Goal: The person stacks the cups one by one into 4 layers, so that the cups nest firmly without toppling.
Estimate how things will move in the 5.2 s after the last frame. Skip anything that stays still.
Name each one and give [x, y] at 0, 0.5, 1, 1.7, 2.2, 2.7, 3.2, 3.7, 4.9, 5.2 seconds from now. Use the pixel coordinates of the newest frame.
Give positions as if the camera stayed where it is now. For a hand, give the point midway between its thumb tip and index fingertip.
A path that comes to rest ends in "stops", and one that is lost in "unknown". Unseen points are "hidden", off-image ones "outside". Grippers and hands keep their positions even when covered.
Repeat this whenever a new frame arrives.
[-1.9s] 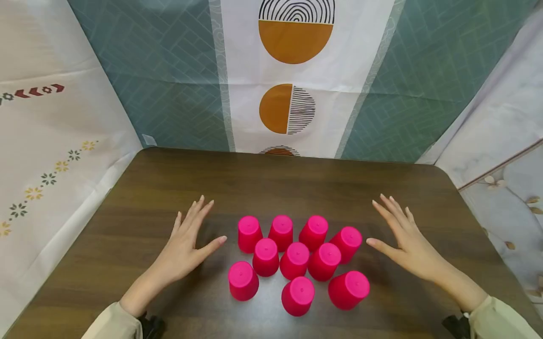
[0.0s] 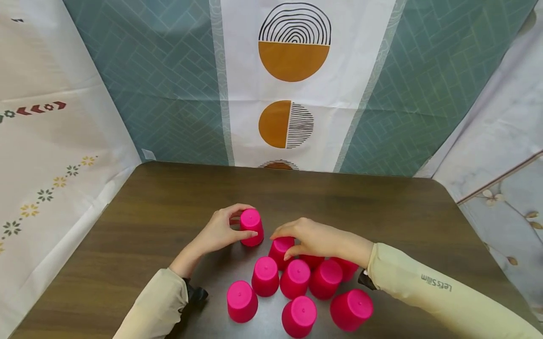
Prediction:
pink plastic cup: [251, 227] [258, 218] [261, 218] stops
pink plastic cup: [282, 250] [282, 250] [282, 250] [283, 250] [280, 242] [292, 219] [286, 219] [281, 223] [287, 226] [287, 226]
pink plastic cup: [266, 276] [266, 276] [266, 276] [266, 276] [266, 276] [266, 276] [263, 274] [263, 275] [260, 255] [263, 237]
pink plastic cup: [312, 260] [312, 260] [312, 260] [312, 260] [312, 260] [312, 260] [312, 260] [312, 260] [312, 260] [314, 247]
left hand: [252, 223] [258, 213] [261, 214] [261, 219] [253, 218] [253, 252] [266, 269] [266, 269] [261, 247] [262, 228]

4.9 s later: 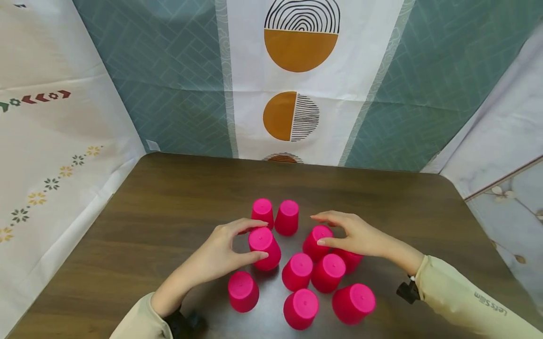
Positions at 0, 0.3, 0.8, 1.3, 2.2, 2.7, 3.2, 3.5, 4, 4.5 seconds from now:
pink plastic cup: [264, 249] [267, 231] [294, 204] [310, 191] [318, 211] [317, 214] [315, 218] stops
pink plastic cup: [317, 242] [319, 243] [321, 243] [325, 241] [332, 240] [338, 234] [349, 229] [357, 224] [364, 215] [354, 217]
left hand: [265, 241] [266, 222] [294, 195] [314, 183] [323, 206] [319, 209] [318, 213] [317, 212] [315, 204] [261, 238]
right hand: [314, 232] [316, 237] [317, 241] [318, 241] [328, 241] [338, 234] [351, 229] [361, 224] [370, 209] [356, 210]

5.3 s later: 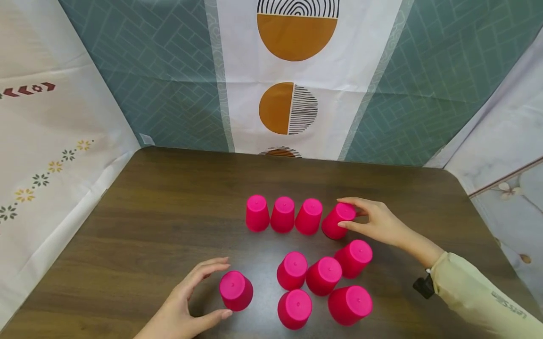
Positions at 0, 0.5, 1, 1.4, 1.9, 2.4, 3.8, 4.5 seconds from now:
pink plastic cup: [236, 290] [236, 290] [237, 290] [238, 292] [241, 260] [248, 206] [272, 189] [274, 190]
left hand: [227, 291] [231, 282] [234, 288] [239, 289] [239, 254] [245, 201] [272, 181] [273, 184]
right hand: [338, 215] [335, 214] [344, 222] [353, 245] [353, 256] [353, 250] stops

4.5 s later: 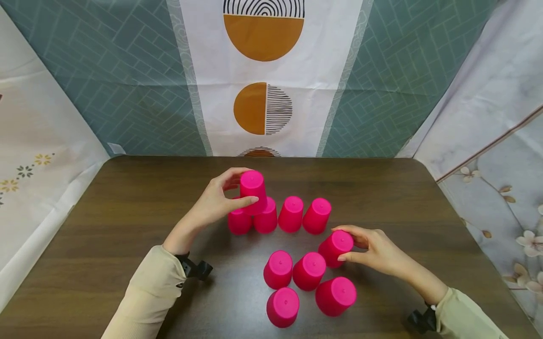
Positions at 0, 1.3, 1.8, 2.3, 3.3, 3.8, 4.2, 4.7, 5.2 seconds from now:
pink plastic cup: [336, 249] [344, 210] [307, 185] [281, 181] [278, 191] stops
pink plastic cup: [278, 269] [278, 269] [275, 268] [274, 268] [274, 268] [273, 269] [274, 267] [275, 256] [287, 243]
left hand: [251, 185] [262, 258] [280, 268] [278, 267] [279, 264] [278, 266] [277, 261] [276, 248] [286, 237]
right hand: [334, 245] [343, 207] [307, 178] [278, 175] [276, 183] [279, 182] [298, 189] [320, 219] [333, 260]

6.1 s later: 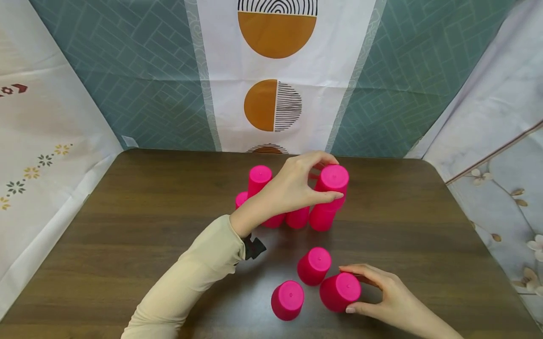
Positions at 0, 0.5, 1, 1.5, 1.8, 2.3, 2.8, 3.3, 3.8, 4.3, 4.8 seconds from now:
pink plastic cup: [331, 187] [326, 180] [324, 185] [323, 185] [321, 187] [316, 191] stops
pink plastic cup: [340, 292] [340, 291] [340, 291] [340, 291] [340, 290] [338, 291] [353, 278] [364, 230] [352, 180] [331, 162] [319, 154]
left hand: [336, 181] [332, 177] [329, 181] [327, 180] [325, 180] [324, 178] [286, 238] [289, 302] stops
right hand: [342, 290] [341, 289] [340, 289] [340, 289] [341, 289] [339, 290] [355, 277] [371, 223] [362, 173] [339, 149] [325, 143]

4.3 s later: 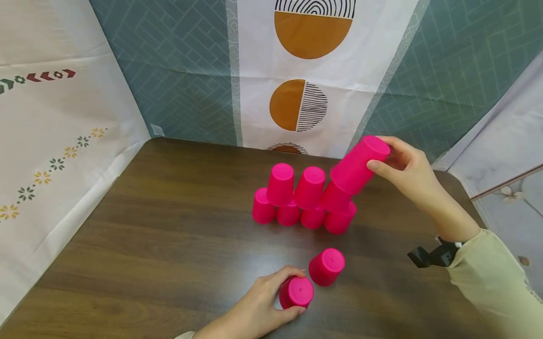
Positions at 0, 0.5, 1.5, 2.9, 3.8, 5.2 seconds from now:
pink plastic cup: [359, 166] [347, 157] [337, 160] stops
pink plastic cup: [296, 294] [297, 294] [296, 295] [268, 232] [271, 181] [303, 155]
left hand: [304, 296] [304, 298] [303, 299] [269, 229] [268, 176] [305, 148]
right hand: [367, 154] [352, 146] [340, 150] [376, 198] [333, 259] [321, 266]

